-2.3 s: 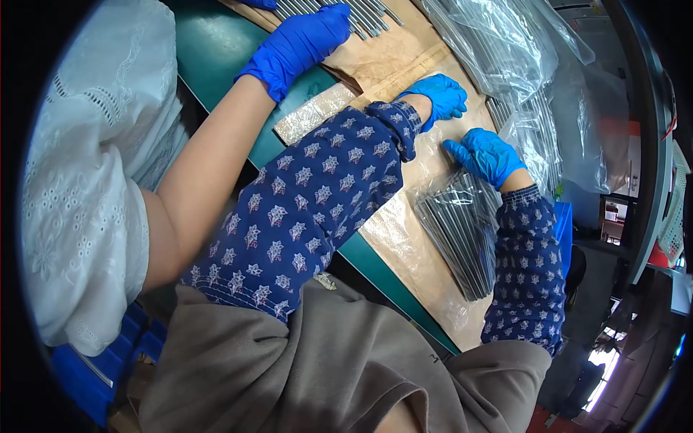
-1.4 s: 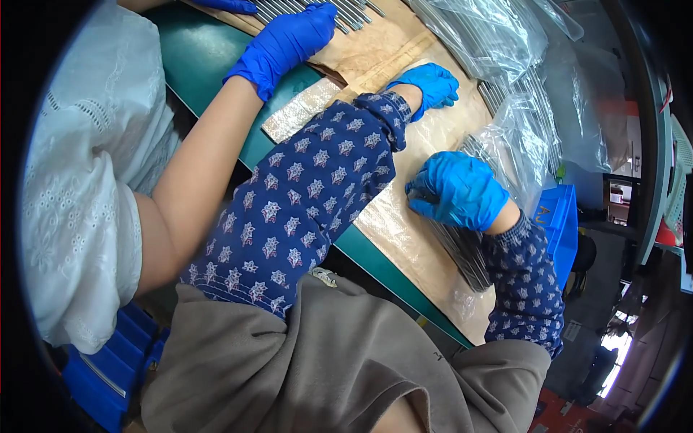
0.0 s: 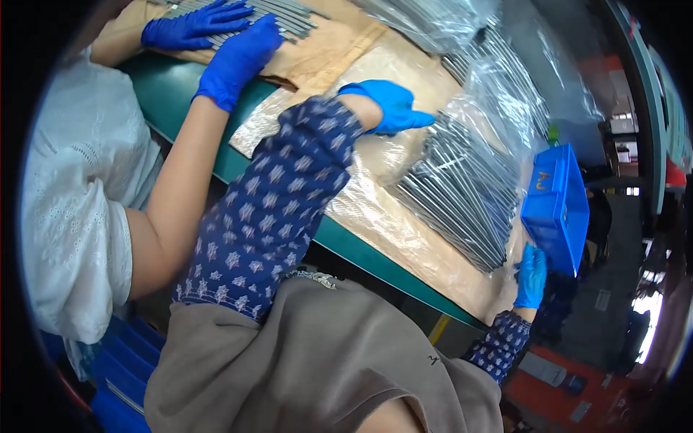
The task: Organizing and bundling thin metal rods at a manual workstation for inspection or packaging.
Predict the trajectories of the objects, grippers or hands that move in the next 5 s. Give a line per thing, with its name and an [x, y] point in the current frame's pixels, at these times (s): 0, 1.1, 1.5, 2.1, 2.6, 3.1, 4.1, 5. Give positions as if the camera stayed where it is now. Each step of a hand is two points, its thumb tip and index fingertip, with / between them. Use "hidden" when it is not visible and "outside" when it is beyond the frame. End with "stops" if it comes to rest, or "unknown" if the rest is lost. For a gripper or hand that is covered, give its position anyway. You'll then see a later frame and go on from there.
clear plastic bag: [466, 179] [489, 199] [495, 203] [484, 198] [491, 202] [512, 193] [512, 195] [606, 186]
large batch of thin metal rods: [460, 189] [490, 209] [492, 210] [487, 206] [492, 211] [499, 193] [507, 201] [559, 176]
left hand: [428, 124]/[399, 121] [380, 174]/[365, 176] [387, 176]/[368, 178] [383, 176]/[366, 180] [407, 184]/[388, 191] [468, 95]/[465, 104] [441, 143]/[411, 156] [569, 45]/[545, 52]
right hand: [528, 246]/[525, 247] [484, 270]/[480, 279] [496, 262]/[504, 249] [481, 274]/[486, 271] [485, 274]/[482, 281] [520, 233]/[520, 239] [506, 246]/[498, 257] [606, 219]/[596, 235]

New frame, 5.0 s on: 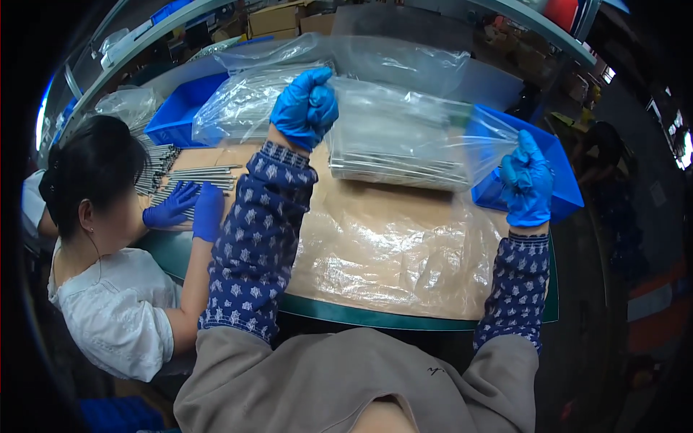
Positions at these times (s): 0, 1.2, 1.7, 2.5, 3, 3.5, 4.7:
clear plastic bag: [406, 130] [387, 130] [385, 149] [391, 147] [387, 148] [395, 166] [447, 147]
large batch of thin metal rods: [396, 160] [385, 172] [383, 175] [387, 188] [385, 196] [394, 196] [402, 233]
left hand: [321, 69]/[303, 102] [314, 46]/[295, 76] [284, 89]/[285, 116] [332, 188]/[339, 190] [312, 168]/[322, 167] [342, 203]/[337, 193] [389, 273]/[399, 252]
right hand: [521, 133]/[522, 158] [520, 112]/[514, 135] [431, 176]/[426, 173] [449, 181]/[444, 175] [456, 176]/[452, 170] [457, 164]/[449, 169] [540, 147]/[530, 149]

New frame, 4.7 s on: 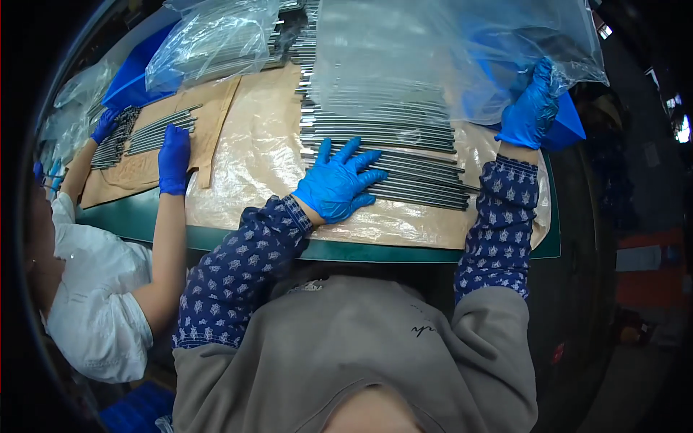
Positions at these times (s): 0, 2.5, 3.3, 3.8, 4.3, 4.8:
clear plastic bag: [433, 54] [246, 345] [282, 376] [239, 378] outside [195, 431]
large batch of thin metal rods: [384, 152] [376, 113] stops
left hand: [373, 198]/[382, 172] [239, 321]/[245, 299] [294, 383]/[285, 381] [245, 384]/[237, 387] outside/[258, 430] [275, 408]/[265, 399]
right hand: [543, 62]/[530, 63] [305, 281]/[242, 288] [267, 282]/[261, 274] [255, 380]/[225, 403] [275, 421]/outside [198, 431]/[185, 430]

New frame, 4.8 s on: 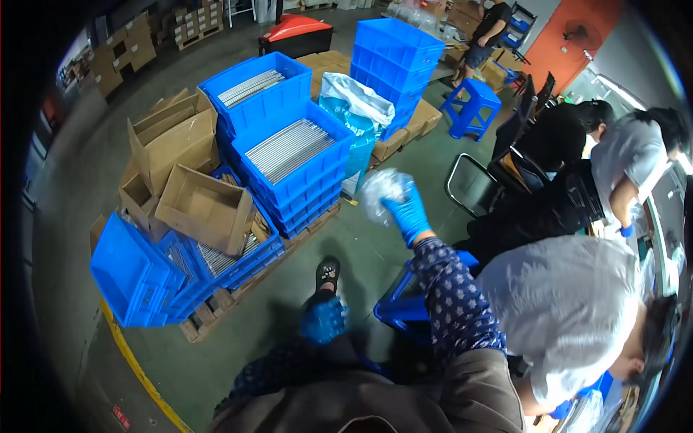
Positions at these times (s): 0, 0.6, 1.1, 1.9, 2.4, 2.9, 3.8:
clear plastic bag: [383, 193] [377, 96] hidden hidden hidden hidden hidden
left hand: [327, 306]/[340, 300] [331, 308]/[343, 304] [343, 299]/[353, 294] [447, 410]/[453, 407] outside outside outside
right hand: [382, 199]/[394, 179] [369, 98]/[378, 89] [366, 198]/[365, 188] outside outside outside outside

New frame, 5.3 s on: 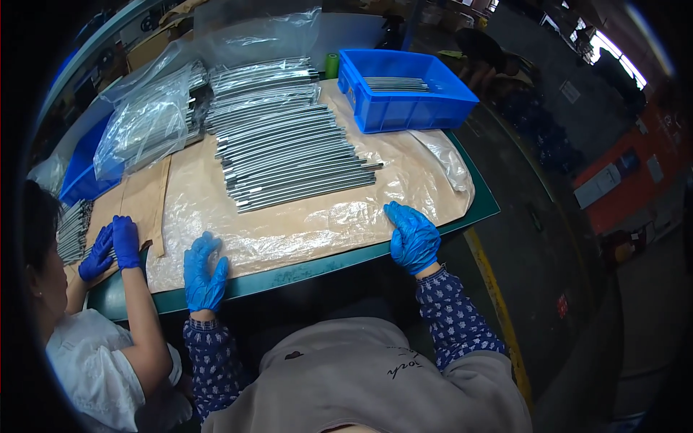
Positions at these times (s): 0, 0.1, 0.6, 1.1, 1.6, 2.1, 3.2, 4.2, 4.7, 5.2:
small bundle of thin metal rods: hidden hidden hidden hidden [299, 194] [296, 200] [307, 218] [290, 120] [285, 144] [293, 149]
left hand: [223, 260]/[217, 243] [221, 260]/[216, 242] [229, 260]/[222, 242] [229, 265]/[222, 245] [225, 264]/[218, 241] [267, 219]/[264, 182] [274, 232]/[268, 220] [251, 128]/[208, 57] [310, 125]/[299, 101] [314, 127]/[303, 120]
right hand: [398, 229]/[391, 208] [398, 227]/[391, 206] [399, 228]/[393, 207] [345, 204]/[330, 172] [308, 196]/[296, 157] [315, 205]/[301, 171] [313, 219]/[305, 207] [273, 154]/[275, 141] [266, 197]/[260, 146] [269, 202]/[266, 155]

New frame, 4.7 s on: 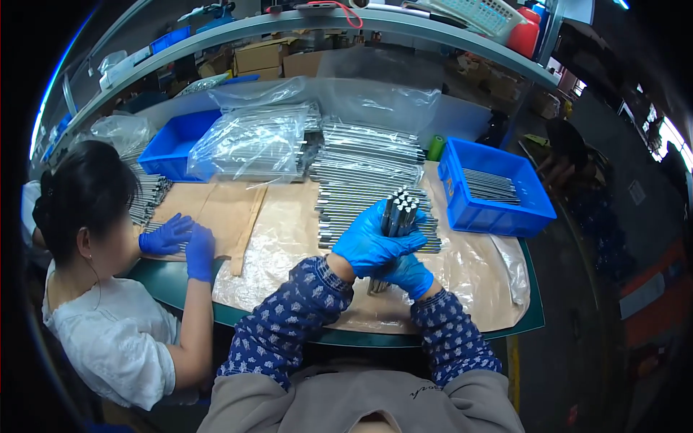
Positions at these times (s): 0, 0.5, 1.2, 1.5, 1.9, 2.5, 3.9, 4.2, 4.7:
small bundle of thin metal rods: [392, 238] [394, 240] [355, 237] [300, 252] [294, 249] [300, 269] [410, 245] [411, 244] [413, 253]
left hand: [422, 237]/[417, 208] [423, 236]/[414, 225] [382, 239]/[376, 218] [311, 245]/[301, 216] [294, 247]/[278, 212] [295, 250]/[292, 226] [415, 279]/[420, 225] [423, 280]/[433, 229] [415, 296]/[433, 250]
right hand: [358, 271]/[367, 227] [356, 272]/[366, 229] [342, 278]/[342, 248] [324, 277]/[332, 248] [320, 276]/[323, 237] [333, 300]/[333, 255] [393, 249]/[384, 220] [389, 247]/[384, 224] [392, 263]/[383, 244]

